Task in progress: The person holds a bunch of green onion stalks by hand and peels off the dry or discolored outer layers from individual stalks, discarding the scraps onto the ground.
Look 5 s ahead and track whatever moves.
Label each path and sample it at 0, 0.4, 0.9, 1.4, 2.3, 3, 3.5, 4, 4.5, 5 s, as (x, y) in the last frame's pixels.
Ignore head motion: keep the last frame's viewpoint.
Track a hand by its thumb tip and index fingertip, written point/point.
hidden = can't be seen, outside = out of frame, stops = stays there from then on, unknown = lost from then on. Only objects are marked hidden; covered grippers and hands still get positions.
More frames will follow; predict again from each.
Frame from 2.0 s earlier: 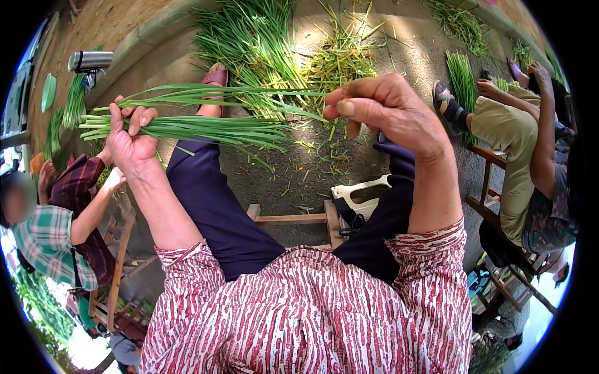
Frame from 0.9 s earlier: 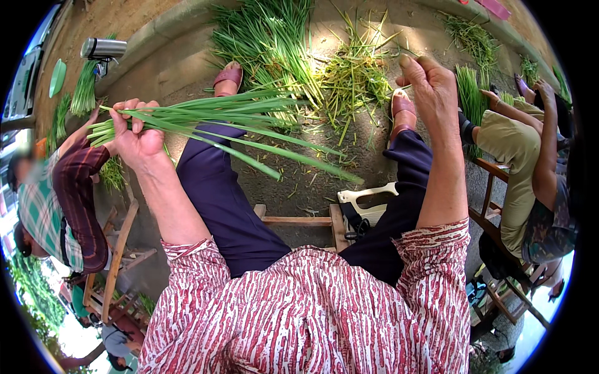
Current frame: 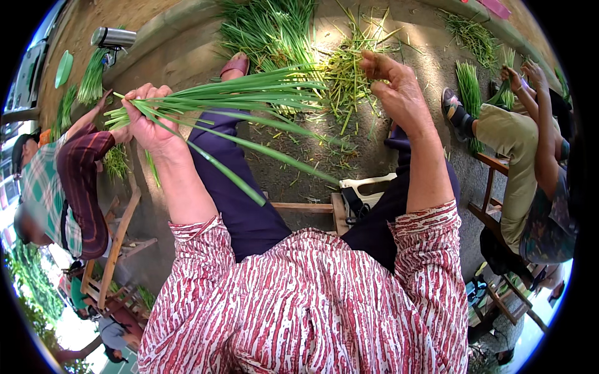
bunch of green onion stalks: (198, 98) (198, 123) (199, 136) (198, 141) (188, 147) (192, 141) (194, 143) (198, 142) stops
left hand: (120, 101)/(128, 102) (128, 131)/(134, 130) (134, 146)/(139, 144) (137, 148)/(144, 147) (126, 164)/(130, 165) (123, 159)/(127, 159) (124, 159)/(128, 158) (127, 154)/(132, 153) (132, 153)/(136, 153) (136, 145)/(143, 145)
right hand: (373, 78)/(363, 60) (337, 132)/(328, 137) (328, 154)/(312, 170) (319, 172)/(319, 174) (338, 116)/(339, 133) (321, 142)/(314, 147) (313, 147)/(304, 144) (308, 146)/(301, 142) (306, 148)/(304, 156) (352, 123)/(353, 139)

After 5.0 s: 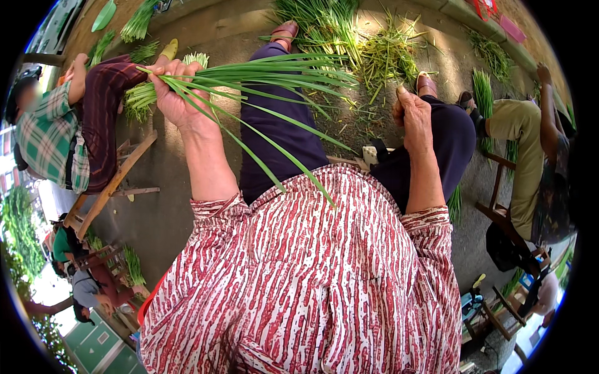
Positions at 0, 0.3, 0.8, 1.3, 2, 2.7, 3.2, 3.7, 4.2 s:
bunch of green onion stalks: (225, 75) (227, 72) (219, 73) (233, 79) (283, 82) (285, 84) (287, 89) (225, 81) (201, 82)
left hand: (147, 74)/(156, 74) (145, 73)/(154, 72) (144, 71)/(152, 72) (179, 52)/(194, 53) (287, 54)/(299, 48) (298, 62)/(300, 65) (295, 58)/(306, 65) (153, 53)/(169, 57) (109, 80)/(123, 82)
right hand: (399, 89)/(398, 106) (376, 116)/(365, 114) (346, 141)/(337, 146) (377, 103)/(372, 100) (332, 98)/(333, 94) (318, 105)/(327, 106) (313, 107)/(313, 98) (383, 89)/(374, 81) (387, 93)/(380, 86)

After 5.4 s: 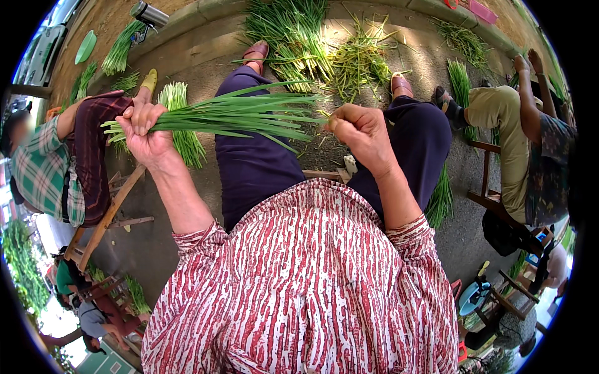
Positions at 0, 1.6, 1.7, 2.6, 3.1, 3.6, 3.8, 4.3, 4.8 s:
bunch of green onion stalks: (201, 117) (198, 134) (198, 134) (203, 134) (209, 125) (239, 121) (245, 116) (242, 112) (231, 101)
left hand: (114, 116)/(126, 117) (114, 133)/(122, 136) (114, 133)/(121, 136) (117, 128)/(126, 131) (121, 116)/(131, 118) (175, 85)/(189, 91) (187, 78)/(203, 84) (211, 82)/(229, 94) (211, 90)/(230, 110)
right hand: (333, 122)/(332, 128) (343, 118)/(323, 90) (343, 118)/(324, 90) (334, 115)/(333, 105) (386, 81)/(383, 79) (369, 94)/(387, 99) (362, 113)/(362, 106) (353, 114)/(351, 108) (350, 99)/(351, 94)

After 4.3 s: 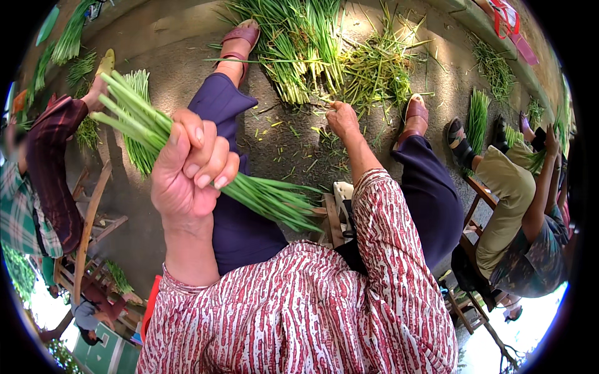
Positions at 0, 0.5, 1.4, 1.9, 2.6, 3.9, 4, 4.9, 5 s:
bunch of green onion stalks: (211, 168) (197, 173) (228, 125) (242, 131) (220, 137) (262, 161) (263, 162) (260, 158) (258, 159)
single green onion stalk: hidden (325, 57) (365, 63) (297, 91) (311, 87) (308, 132) (309, 131) (299, 129) (296, 128)
left hand: (170, 126)/(194, 143) (170, 166)/(196, 181) (233, 89)/(244, 89) (246, 79)/(269, 73) (214, 88)/(228, 83) (300, 150)/(296, 144) (302, 153)/(298, 148) (300, 158)/(294, 148) (295, 156)/(294, 148)
right hand: (332, 113)/(331, 104) (331, 93)/(332, 87) (370, 128)/(372, 124) (336, 185)/(343, 185) (345, 183)/(350, 186) (306, 165)/(316, 155) (308, 163)/(318, 158) (383, 149)/(377, 166) (423, 137)/(415, 140)

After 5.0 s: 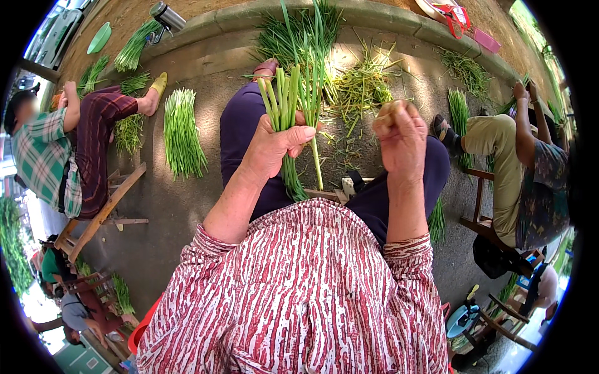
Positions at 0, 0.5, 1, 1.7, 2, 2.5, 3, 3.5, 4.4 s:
right hand: (398, 106)/(393, 109) (365, 110)/(374, 98) (331, 103)/(329, 103) (370, 83)/(366, 91) (379, 95)/(381, 105) (347, 110)/(345, 95) (330, 122)/(329, 109) (333, 117)/(337, 115) (329, 123)/(330, 122)

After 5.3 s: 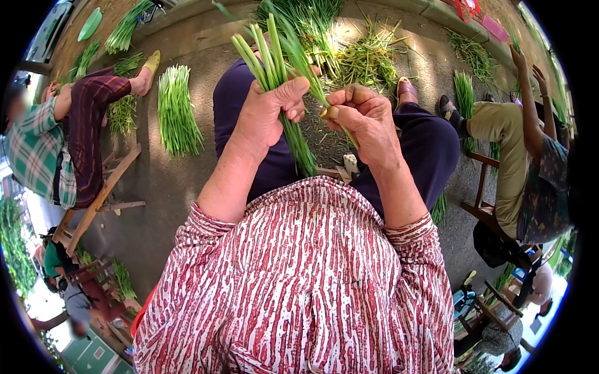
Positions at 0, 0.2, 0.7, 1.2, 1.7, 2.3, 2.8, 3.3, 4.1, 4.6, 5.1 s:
bunch of green onion stalks: (283, 103) (278, 94) (256, 94) (266, 90) (251, 91) (253, 85) (258, 85) (244, 83) (248, 67) (254, 53) (273, 52)
single green onion stalk: (311, 79) (306, 86) (276, 72) (285, 62) (273, 67) (280, 76) (283, 78) (265, 70) (270, 57) (277, 56) (297, 47)
left hand: (304, 81)/(304, 74) (304, 68)/(303, 58) (262, 53)/(267, 57) (270, 45)/(277, 51) (250, 49)/(261, 56) (271, 61)/(279, 67) (280, 64)/(273, 39) (257, 57)/(265, 60) (258, 43)/(266, 50) (267, 44)/(273, 52) (291, 33)/(294, 36)
right hand: (334, 107)/(330, 103) (334, 112)/(330, 112) (357, 115)/(355, 114) (333, 102)/(329, 70) (371, 105)/(366, 107) (326, 106)/(323, 110) (325, 105)/(333, 113) (351, 104)/(354, 118) (452, 29)/(445, 25) (363, 91)/(368, 81) (372, 46)/(371, 38)

